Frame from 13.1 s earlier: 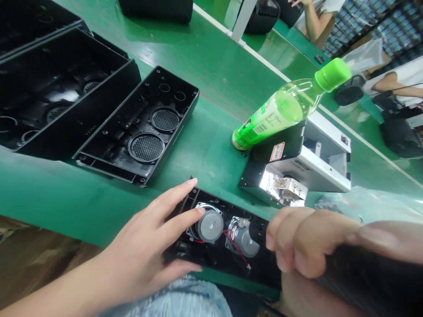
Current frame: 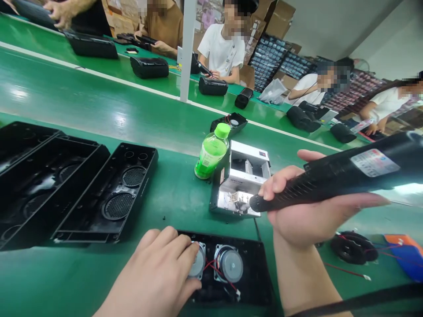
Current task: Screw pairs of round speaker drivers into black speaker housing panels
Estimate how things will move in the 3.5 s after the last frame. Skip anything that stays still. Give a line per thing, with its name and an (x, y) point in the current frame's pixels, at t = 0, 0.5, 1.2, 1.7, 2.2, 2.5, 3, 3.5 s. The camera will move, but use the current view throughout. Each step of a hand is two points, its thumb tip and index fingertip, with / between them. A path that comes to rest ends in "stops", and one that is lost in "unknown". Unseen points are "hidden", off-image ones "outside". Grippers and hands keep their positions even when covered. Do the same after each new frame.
black electric screwdriver: (340, 173) (345, 221) (296, 240) (288, 237) (280, 235) (280, 236) (287, 229) (295, 235)
right hand: outside/(302, 156) outside/(350, 183) (404, 263)/(279, 217) unknown

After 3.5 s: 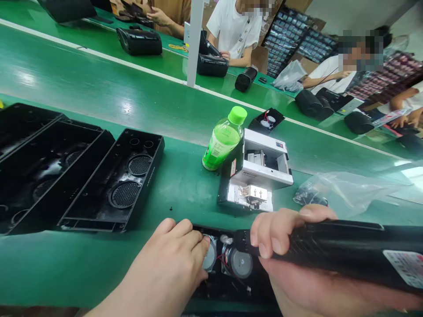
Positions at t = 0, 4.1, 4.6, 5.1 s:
left hand: (203, 268)/(206, 251) (229, 280)/(233, 291) (225, 278)/(225, 290) (203, 264)/(213, 249)

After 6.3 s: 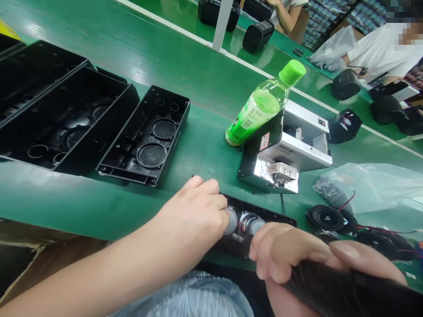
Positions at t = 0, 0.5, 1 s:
black electric screwdriver: (334, 291) outside hidden
left hand: (219, 226)/(221, 225) (222, 229)/(219, 230) (209, 238)/(205, 183)
right hand: (336, 249)/(293, 285) (316, 293)/(319, 309) unknown

